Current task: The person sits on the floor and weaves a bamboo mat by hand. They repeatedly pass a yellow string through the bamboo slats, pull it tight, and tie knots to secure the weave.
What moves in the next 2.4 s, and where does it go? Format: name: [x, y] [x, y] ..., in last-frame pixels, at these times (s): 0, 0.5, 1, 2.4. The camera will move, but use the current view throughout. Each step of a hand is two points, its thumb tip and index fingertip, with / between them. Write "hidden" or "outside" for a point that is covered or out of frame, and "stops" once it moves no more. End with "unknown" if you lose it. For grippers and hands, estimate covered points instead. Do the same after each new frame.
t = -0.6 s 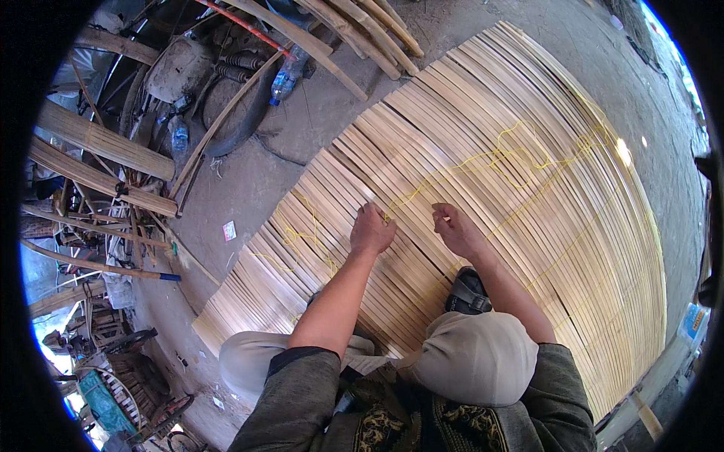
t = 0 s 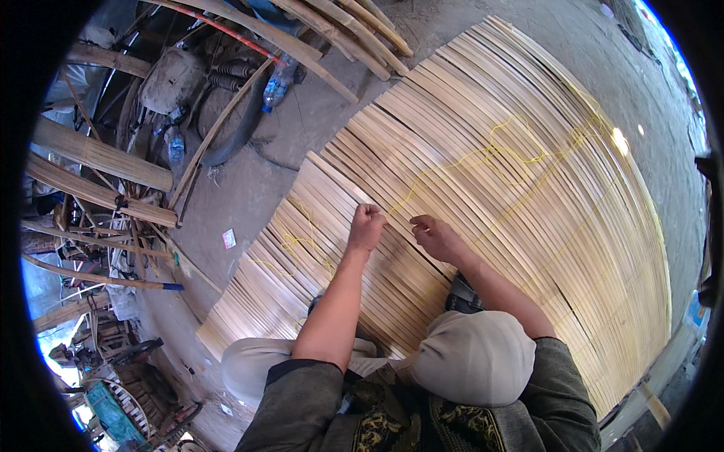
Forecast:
yellow weaving string: [469, 155] [335, 159] [400, 181] [403, 192]
left hand: [384, 213]/[379, 211] outside [356, 194]/[351, 195] [387, 230]/[381, 226]
right hand: [416, 230]/[413, 222] [366, 235]/[365, 225] [595, 146]/[585, 141] [442, 203]/[437, 198]

